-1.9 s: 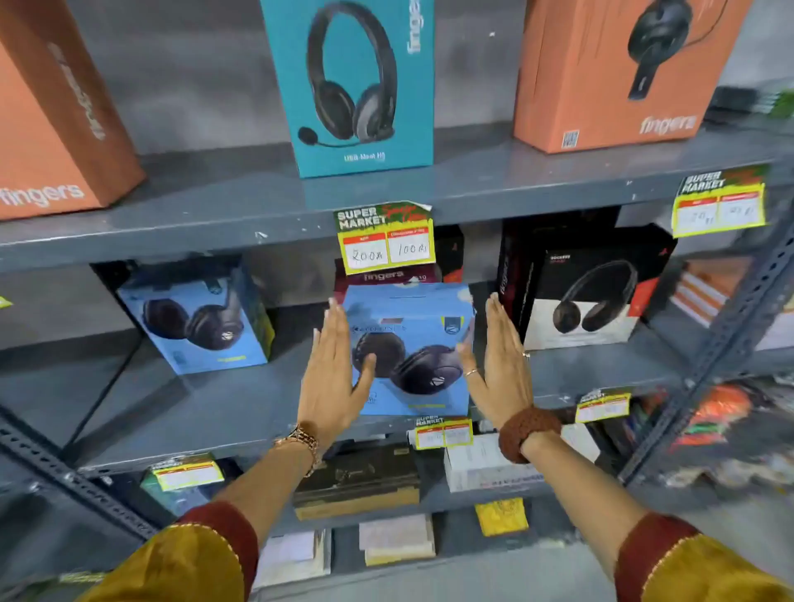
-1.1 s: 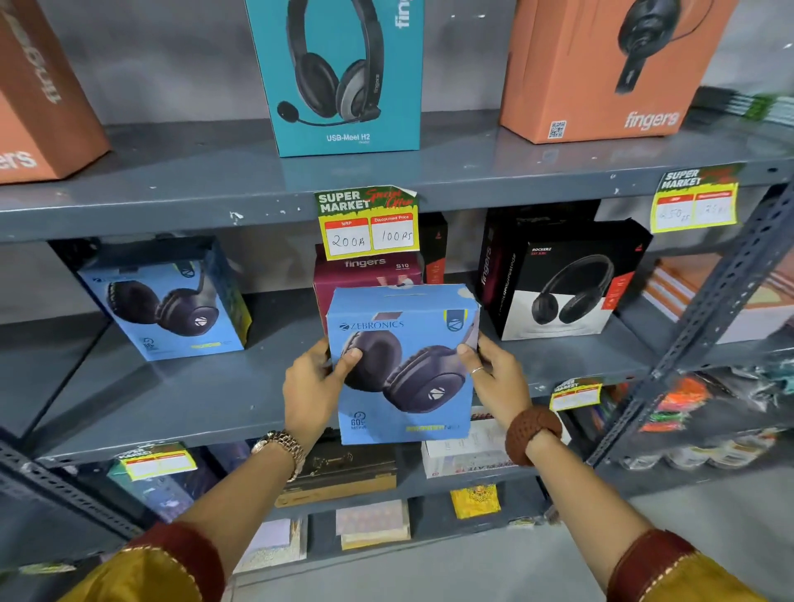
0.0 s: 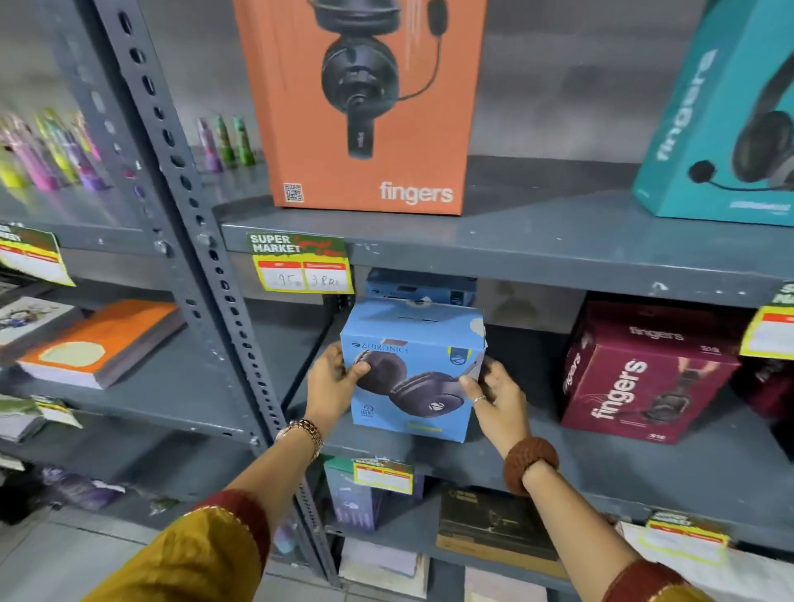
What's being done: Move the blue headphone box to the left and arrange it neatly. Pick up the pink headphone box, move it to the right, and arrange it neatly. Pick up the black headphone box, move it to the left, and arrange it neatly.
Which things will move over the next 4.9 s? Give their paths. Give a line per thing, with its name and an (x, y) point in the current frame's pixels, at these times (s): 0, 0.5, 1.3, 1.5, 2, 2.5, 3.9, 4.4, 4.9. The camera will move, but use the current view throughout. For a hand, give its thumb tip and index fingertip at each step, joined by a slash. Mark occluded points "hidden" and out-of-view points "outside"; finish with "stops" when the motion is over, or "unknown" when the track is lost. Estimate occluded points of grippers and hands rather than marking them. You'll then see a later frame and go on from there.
blue Zebronics headphone box: (412, 371) (409, 365) (390, 375) stops
dark pink Fingers headphone box: (643, 371) (643, 371) (643, 371) (654, 388) (668, 413) (638, 471) (532, 389) stops
left hand: (365, 365)/(356, 350) (364, 365)/(347, 347) (558, 418)/(540, 405) (603, 386)/(567, 364) (612, 393)/(599, 375) (565, 417)/(579, 408) (683, 461)/(636, 442) outside outside
right hand: (463, 379)/(470, 357) (466, 384)/(479, 361) (733, 426)/(724, 411) (721, 388)/(719, 371) (746, 410)/(736, 390) (736, 442)/(720, 418) outside outside outside

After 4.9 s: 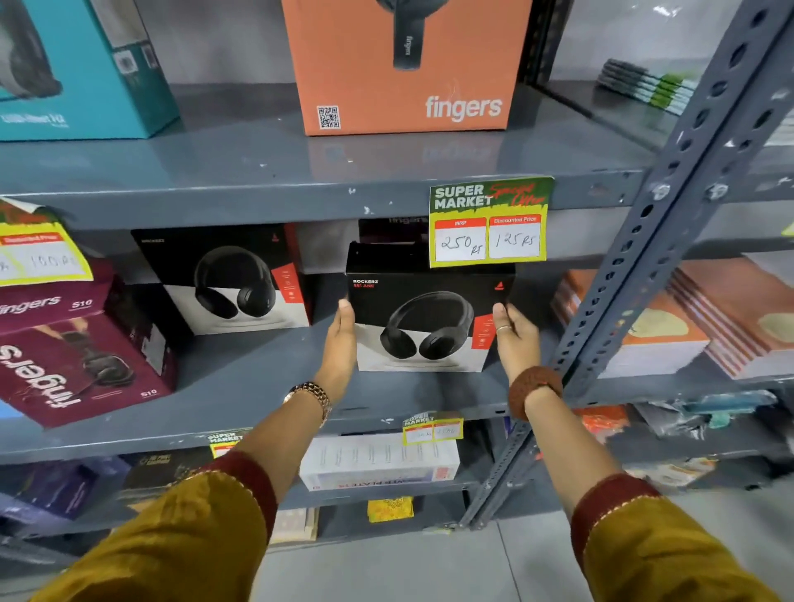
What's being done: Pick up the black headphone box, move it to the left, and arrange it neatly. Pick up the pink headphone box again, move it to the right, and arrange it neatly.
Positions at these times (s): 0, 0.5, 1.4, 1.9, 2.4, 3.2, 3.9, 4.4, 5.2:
dark pink Fingers headphone box: (77, 350) (77, 350) (77, 350) (77, 350) (80, 346) (187, 451) (420, 329) (417, 324) (438, 319)
black and white Rockerz headphone box: (426, 313) (366, 376) (215, 332) stops
left hand: (343, 299)/(348, 301) (245, 329)/(290, 332) (76, 332)/(124, 323) outside outside outside/(38, 497) (374, 319)/(391, 315) (381, 318)/(381, 305) (201, 388)/(203, 371)
right hand: (495, 307)/(499, 302) (453, 358)/(454, 357) (292, 333)/(316, 303) (101, 381)/(94, 334) outside/(83, 304) (224, 468)/(241, 404) (510, 322)/(506, 301) (497, 329)/(492, 297) (423, 362)/(416, 312)

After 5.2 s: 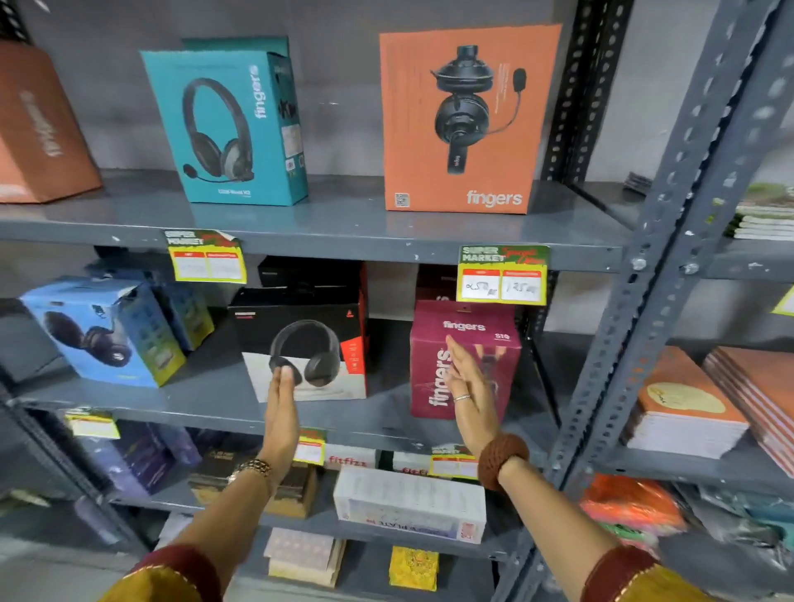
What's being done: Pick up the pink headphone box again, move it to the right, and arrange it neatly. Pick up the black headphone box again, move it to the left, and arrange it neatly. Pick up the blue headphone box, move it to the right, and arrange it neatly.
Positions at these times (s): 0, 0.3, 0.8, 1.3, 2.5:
blue Zebronics headphone box: (102, 333) (102, 333) (102, 333) (102, 333) (151, 337)
black and white Rockerz headphone box: (301, 345) (301, 345) (286, 341) (276, 340) (230, 335)
left hand: (288, 367)/(286, 364) (221, 335)/(221, 336) (207, 316)/(232, 319) (201, 325)/(222, 324) outside/(47, 301)
right hand: (446, 376)/(446, 337) (367, 338)/(373, 317) (351, 347)/(368, 341) (333, 341)/(353, 322) (127, 329)/(149, 314)

